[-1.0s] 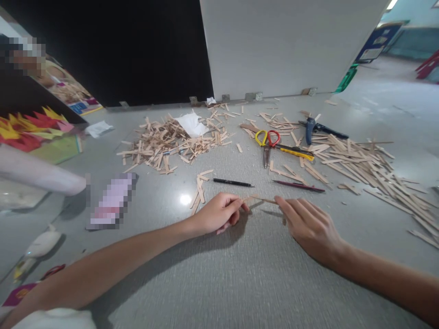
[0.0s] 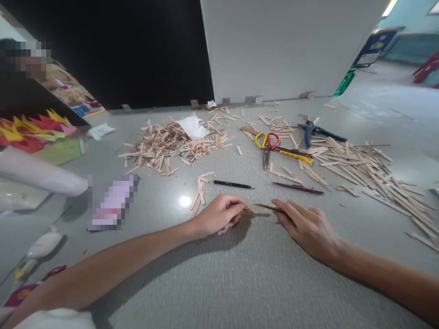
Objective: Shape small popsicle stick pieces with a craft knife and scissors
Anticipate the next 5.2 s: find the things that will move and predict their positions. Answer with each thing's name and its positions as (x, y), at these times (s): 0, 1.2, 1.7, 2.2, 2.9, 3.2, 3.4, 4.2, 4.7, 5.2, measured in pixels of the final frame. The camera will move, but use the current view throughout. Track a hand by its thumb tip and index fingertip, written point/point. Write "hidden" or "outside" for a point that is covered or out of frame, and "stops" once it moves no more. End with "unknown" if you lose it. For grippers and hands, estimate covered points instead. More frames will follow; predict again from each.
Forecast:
yellow and black craft knife: (276, 209) (270, 211) (269, 212) (271, 210) (268, 213) (269, 213) (268, 214) (270, 209) (278, 223) (297, 228)
short popsicle stick piece: (248, 208) (254, 208) (254, 210) (254, 210) (254, 212) (254, 213) (254, 213) (252, 204) (237, 189) (239, 196)
left hand: (246, 205)/(247, 216) (246, 206)/(252, 213) (239, 213)/(253, 214) (248, 207)/(247, 215) (246, 210)/(247, 219) (244, 210)/(247, 219) (243, 211)/(248, 218) (247, 204)/(243, 210) (247, 198)/(241, 208) (257, 208)/(246, 210)
right hand: (278, 212)/(271, 203) (282, 213)/(269, 210) (281, 213)/(270, 214) (285, 212)/(270, 209) (282, 217)/(271, 212) (280, 218)/(270, 213) (280, 217)/(270, 214) (279, 212)/(267, 204) (283, 216)/(276, 217) (285, 217)/(270, 210)

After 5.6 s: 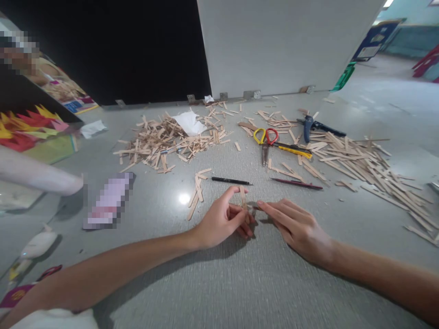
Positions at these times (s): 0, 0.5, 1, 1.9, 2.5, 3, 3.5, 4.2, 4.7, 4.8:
yellow and black craft knife: (257, 206) (256, 209) (256, 211) (257, 211) (258, 217) (259, 220) (271, 222) (273, 221) (259, 213) (258, 213)
short popsicle stick piece: (244, 198) (245, 198) (245, 204) (244, 207) (244, 210) (245, 212) (243, 211) (243, 211) (241, 207) (245, 209)
left hand: (259, 210)/(248, 199) (257, 211)/(247, 195) (258, 215)/(245, 211) (259, 215)/(244, 204) (255, 217)/(246, 212) (252, 217)/(245, 214) (256, 217)/(242, 212) stops
right hand: (271, 216)/(253, 203) (270, 219)/(253, 209) (272, 220)/(255, 213) (274, 220)/(258, 214) (274, 225)/(256, 214) (272, 227)/(253, 215) (270, 227)/(252, 214) (274, 225)/(251, 213) (271, 221)/(255, 211) (271, 221)/(255, 211)

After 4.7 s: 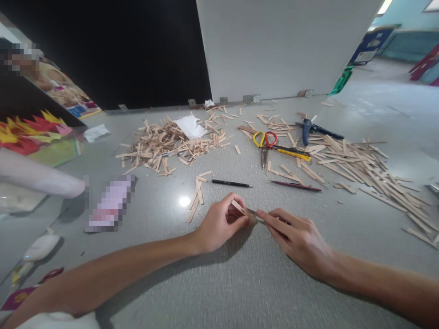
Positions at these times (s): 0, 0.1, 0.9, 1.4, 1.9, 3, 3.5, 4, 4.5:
short popsicle stick piece: (241, 209) (245, 211) (244, 202) (245, 202) (249, 205) (250, 205) (250, 206) (252, 209) (254, 212)
left hand: (257, 217)/(243, 213) (257, 218)/(243, 212) (246, 210)/(243, 217) (245, 208)/(242, 218) (245, 209)/(242, 219) (246, 206)/(239, 220) (248, 206)/(237, 222) (245, 210)/(241, 225) (247, 213)/(239, 227)
right hand: (271, 223)/(255, 213) (270, 223)/(255, 213) (269, 223)/(256, 211) (270, 222)/(255, 212) (269, 222)/(255, 213) (268, 222)/(252, 213) (268, 222)/(254, 217) (268, 222)/(255, 218) (269, 222)/(258, 222)

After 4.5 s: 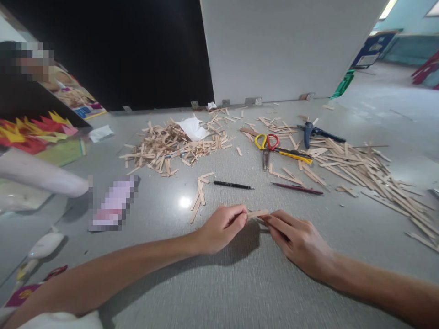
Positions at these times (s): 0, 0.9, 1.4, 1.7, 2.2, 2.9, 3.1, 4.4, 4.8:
yellow and black craft knife: (262, 219) (262, 218) (263, 220) (261, 218) (259, 215) (266, 208) (274, 217) (263, 211) (261, 212)
short popsicle stick piece: (256, 214) (254, 214) (251, 215) (250, 215) (250, 216) (248, 211) (248, 211) (248, 200) (246, 201)
left hand: (249, 215)/(240, 228) (253, 214)/(239, 228) (258, 220)/(237, 227) (257, 220)/(248, 224) (256, 223)/(251, 228) (252, 215)/(251, 217) (254, 213)/(248, 220) (242, 204)/(246, 204) (241, 205)/(247, 205)
right hand: (271, 224)/(260, 224) (271, 224)/(258, 220) (270, 224)/(257, 220) (270, 225)/(254, 217) (271, 224)/(255, 215) (273, 221)/(257, 204) (274, 219)/(258, 200) (276, 221)/(260, 209) (275, 222)/(257, 210)

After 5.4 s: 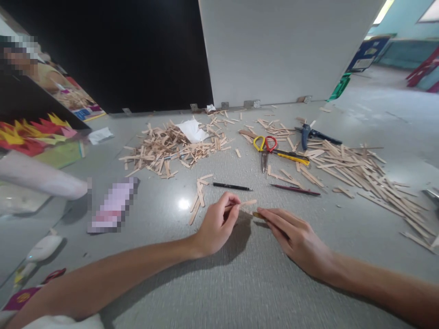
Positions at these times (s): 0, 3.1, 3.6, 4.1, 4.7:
yellow and black craft knife: (257, 215) (267, 231) stops
short popsicle stick piece: (246, 203) (236, 199) (240, 194) (244, 213) (251, 217)
wooden popsicle stick: hidden hidden (299, 169) (260, 211) (264, 215)
left hand: (240, 204)/(239, 209) (222, 196)/(227, 199) (228, 199)/(229, 203) (248, 215)/(252, 216) (249, 220)/(257, 222)
right hand: (271, 223)/(253, 211) (301, 181)/(301, 189) (298, 177)/(297, 182) (275, 216)/(269, 219) (272, 217)/(264, 211)

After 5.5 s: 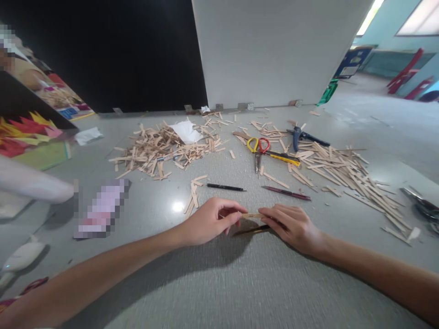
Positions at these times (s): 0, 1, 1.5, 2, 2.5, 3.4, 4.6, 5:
short popsicle stick piece: (247, 217) (249, 215) (246, 212) (248, 216) (248, 215) (243, 194) (240, 206) (249, 220)
wooden popsicle stick: (256, 216) (257, 214) (256, 212) (256, 215) (256, 215) (258, 195) (256, 198) (253, 212)
left hand: (244, 216)/(249, 219) (242, 215)/(246, 216) (238, 213)/(244, 208) (241, 215)/(246, 216) (242, 214)/(245, 218) (233, 197)/(234, 198) (235, 200)/(234, 207) (244, 215)/(241, 222)
right hand: (264, 218)/(256, 215) (266, 218)/(259, 214) (267, 216)/(258, 211) (266, 219)/(255, 212) (266, 219)/(254, 211) (276, 197)/(265, 194) (269, 198)/(259, 197) (266, 215)/(252, 211)

